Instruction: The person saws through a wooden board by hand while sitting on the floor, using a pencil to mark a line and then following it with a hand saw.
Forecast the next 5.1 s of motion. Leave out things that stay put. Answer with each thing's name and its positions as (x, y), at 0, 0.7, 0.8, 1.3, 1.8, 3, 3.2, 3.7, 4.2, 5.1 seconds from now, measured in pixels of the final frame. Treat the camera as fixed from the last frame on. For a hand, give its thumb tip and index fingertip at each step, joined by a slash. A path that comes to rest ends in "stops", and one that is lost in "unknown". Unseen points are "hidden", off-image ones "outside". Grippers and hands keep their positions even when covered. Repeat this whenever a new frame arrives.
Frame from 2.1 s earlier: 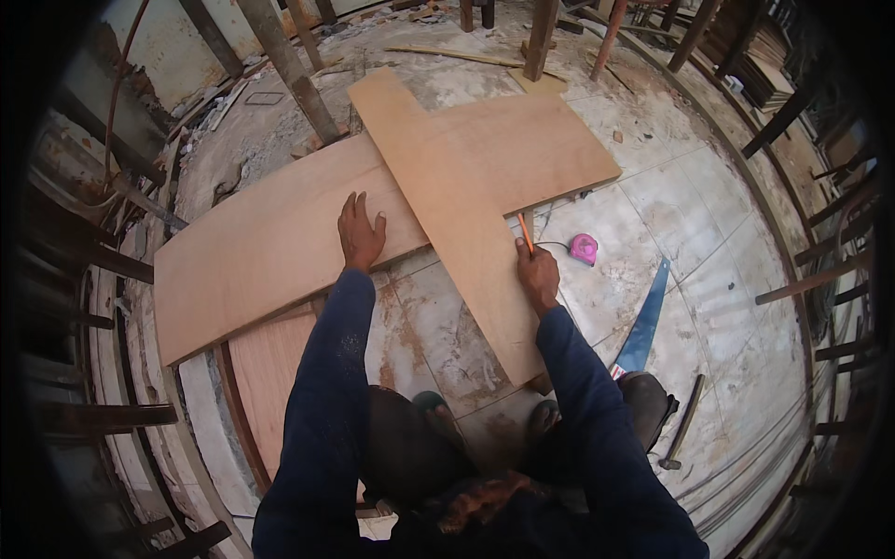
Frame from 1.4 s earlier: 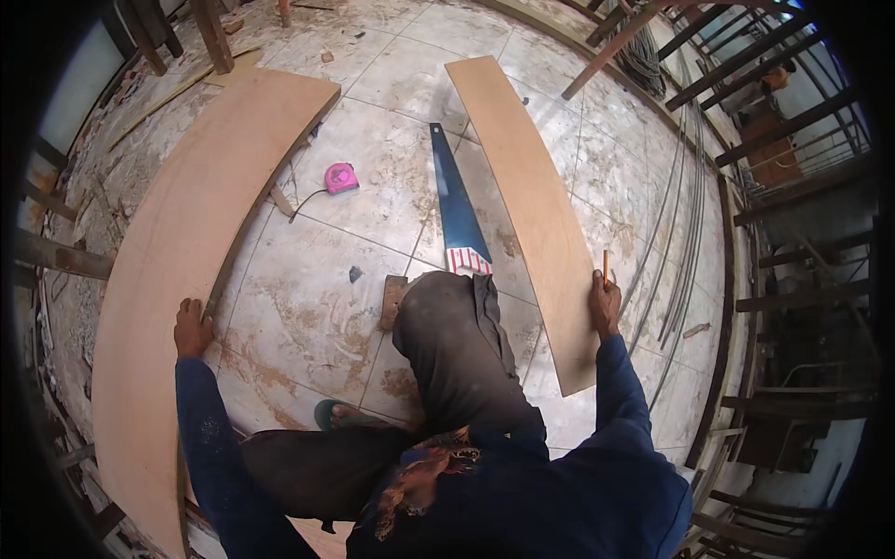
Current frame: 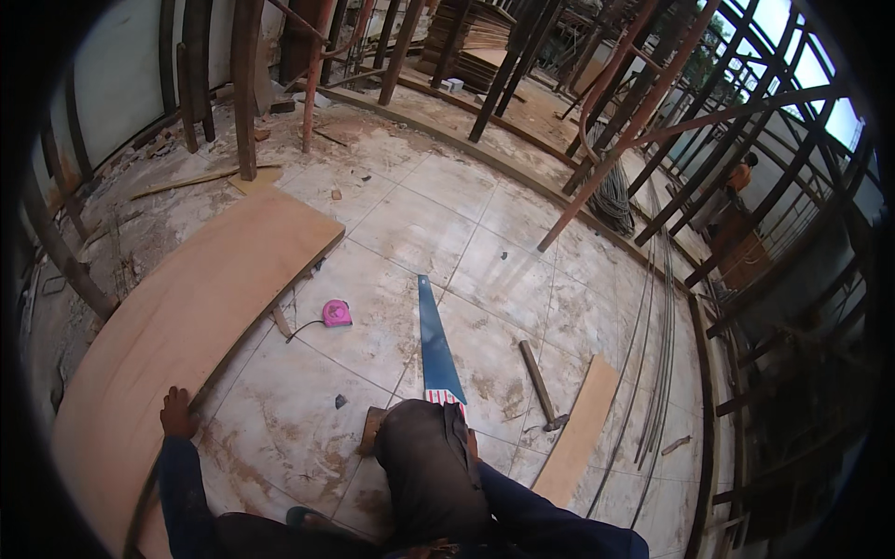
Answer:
hand saw with white handle: (438, 356) (443, 360) (449, 356) (446, 321) (232, 315) (171, 344) (172, 338) (169, 334) (165, 329) (181, 342)
left hand: (194, 423)/(183, 396) (205, 414)/(223, 426) (189, 407)/(207, 413) (185, 406)/(197, 412) (154, 405)/(138, 404) (184, 436)/(146, 415) (178, 432)/(144, 414) (179, 425)/(146, 407) (175, 435)/(147, 407) (166, 432)/(143, 412)
right hand: (449, 439)/(449, 422) (486, 445)/(492, 428) (494, 438)/(501, 422) (505, 386)/(515, 371) (273, 359)/(271, 320) (213, 414)/(201, 370) (210, 391)/(201, 352) (196, 375)/(195, 346) (199, 375)/(199, 355) (220, 390)/(220, 369)

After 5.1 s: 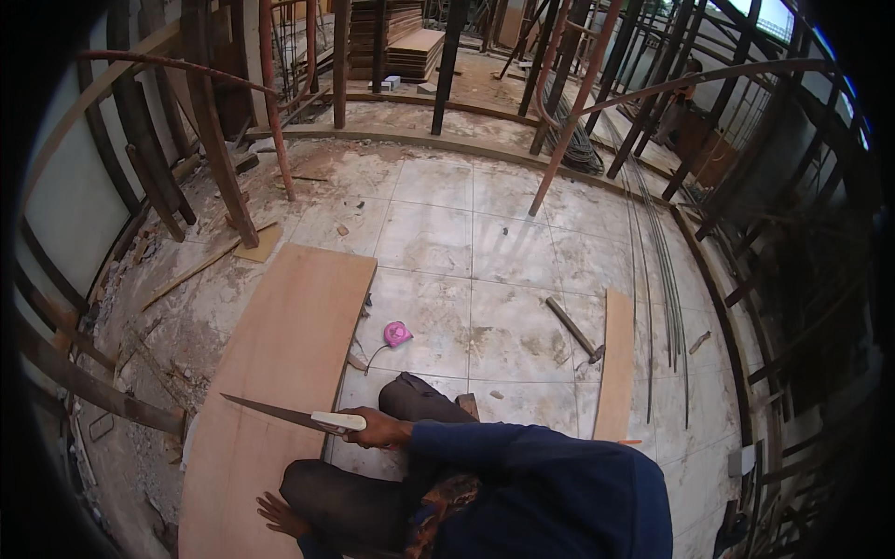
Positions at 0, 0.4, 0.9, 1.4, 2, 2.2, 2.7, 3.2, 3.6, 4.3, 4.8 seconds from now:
hand saw with white handle: (294, 416) (304, 421) (281, 413) (265, 411) (288, 415) (284, 414) (242, 407) (246, 403) (270, 411) (212, 386) (220, 387)
left hand: (282, 500)/(256, 493) (259, 468)/(253, 473) (239, 422)/(219, 420) (232, 412)/(210, 407) (227, 408)/(211, 394) (226, 407)/(209, 391) (225, 406)/(205, 400) unknown
right hand: (345, 439)/(333, 422) (357, 433)/(350, 418) (326, 427)/(319, 409) (310, 428)/(291, 405) (331, 428)/(315, 410) (325, 426)/(310, 408) (280, 429)/(264, 401) (290, 419)/(274, 400) (312, 426)/(294, 406) (248, 404)/(231, 385) (243, 398)/(233, 383)

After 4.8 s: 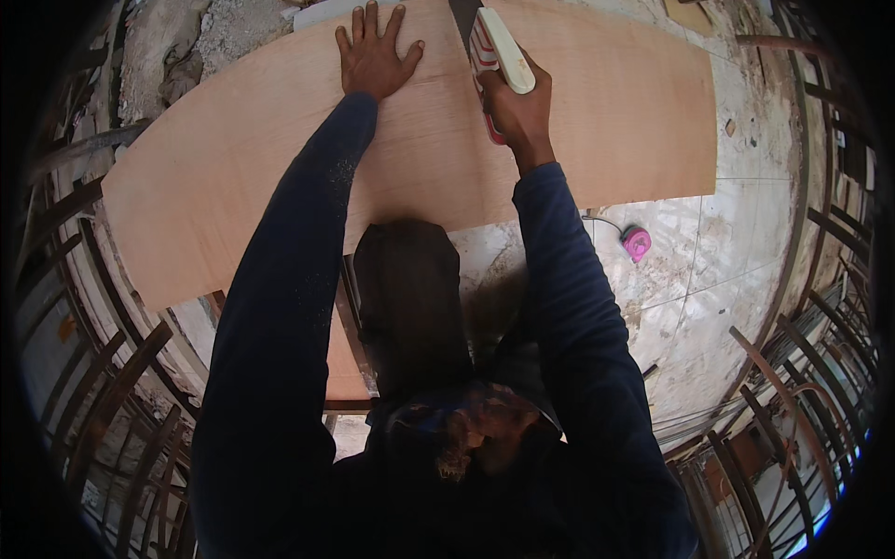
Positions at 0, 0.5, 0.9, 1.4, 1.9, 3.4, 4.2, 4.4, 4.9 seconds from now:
hand saw with white handle: (480, 31) (466, 21) (466, 14) (463, 27) (469, 30) (472, 78) (470, 7) (495, 155) (494, 151)
right hand: (489, 81)/(500, 49) (475, 44)/(480, 33) (469, 35)/(480, 17) (480, 102)/(495, 56) (487, 103)/(491, 105) (493, 169)/(497, 142) (484, 80)/(488, 60) (507, 243)/(521, 206) (505, 242)/(517, 211)

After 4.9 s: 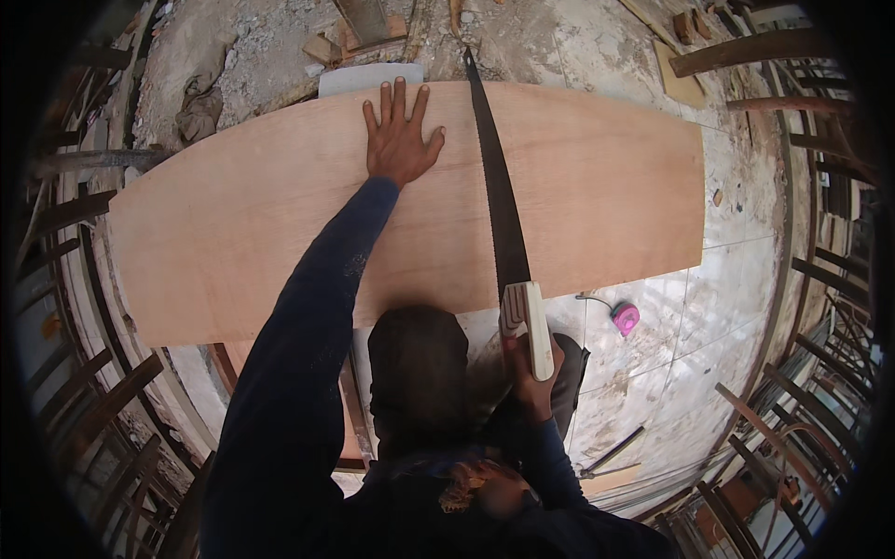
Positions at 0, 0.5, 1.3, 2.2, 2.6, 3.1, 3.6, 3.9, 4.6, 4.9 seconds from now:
hand saw with white handle: (509, 245) (505, 239) (504, 213) (522, 239) (516, 250) (508, 251) (513, 263) (507, 151) (510, 266) (501, 169)
left hand: (441, 132)/(427, 91) (441, 134)/(424, 93) (442, 136)/(427, 96) (455, 223)/(436, 177) (453, 220)/(435, 174) unknown
right hand: (513, 329)/(525, 301) (508, 315)/(522, 290) (513, 278)/(520, 259) (534, 324)/(543, 298) (528, 320)/(535, 306) (517, 328)/(531, 288) (519, 332)/(534, 299) (514, 235)/(522, 210) (523, 360)/(537, 326) (512, 248)/(516, 227)

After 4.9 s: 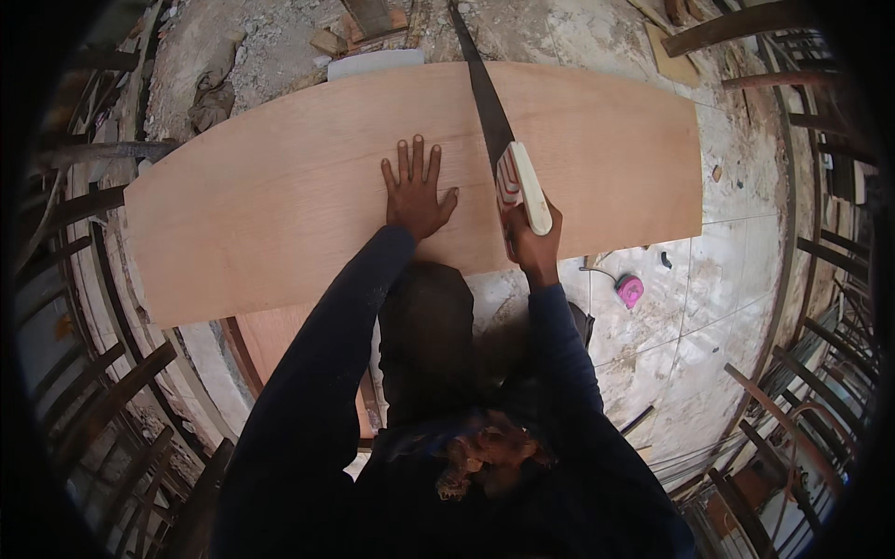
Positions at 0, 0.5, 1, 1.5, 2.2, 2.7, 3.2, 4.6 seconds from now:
hand saw with white handle: (496, 133) (498, 154) (500, 171) (498, 167) (485, 76) (488, 78) (498, 104) (493, 94)
right hand: (510, 208)/(514, 188) (514, 222)/(516, 205) (514, 242)/(521, 218) (512, 243)/(518, 222) (491, 152)/(508, 116) (494, 153)/(514, 118) (509, 183)/(519, 163) (505, 161)/(509, 144)

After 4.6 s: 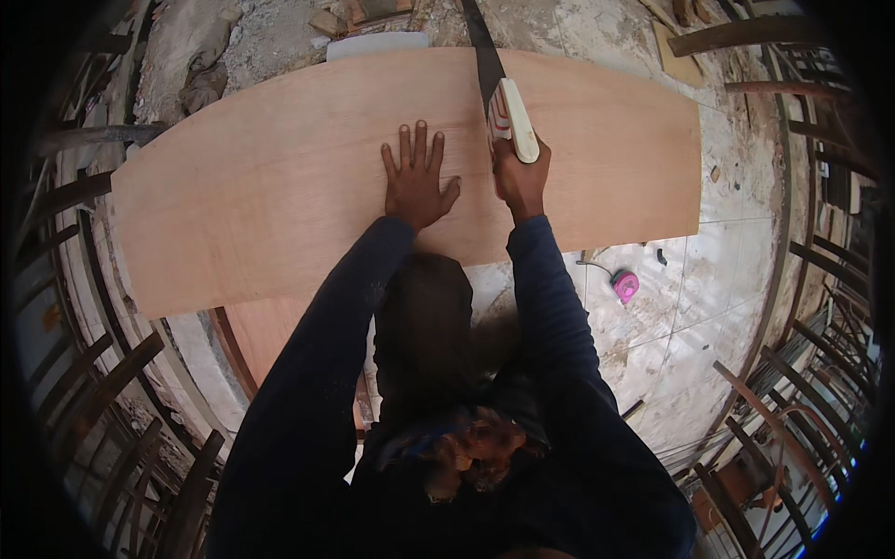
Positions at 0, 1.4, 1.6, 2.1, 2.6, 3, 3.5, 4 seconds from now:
hand saw with white handle: (492, 81) (502, 57) (495, 157) (494, 167) (494, 164) (493, 87) (494, 91) (491, 81)
right hand: (503, 149)/(507, 133) (508, 135)/(510, 117) (512, 230)/(520, 205) (510, 237)/(517, 211) (508, 235)/(512, 211) (504, 162)/(507, 146) (503, 175)/(507, 151) (502, 162)/(505, 143)

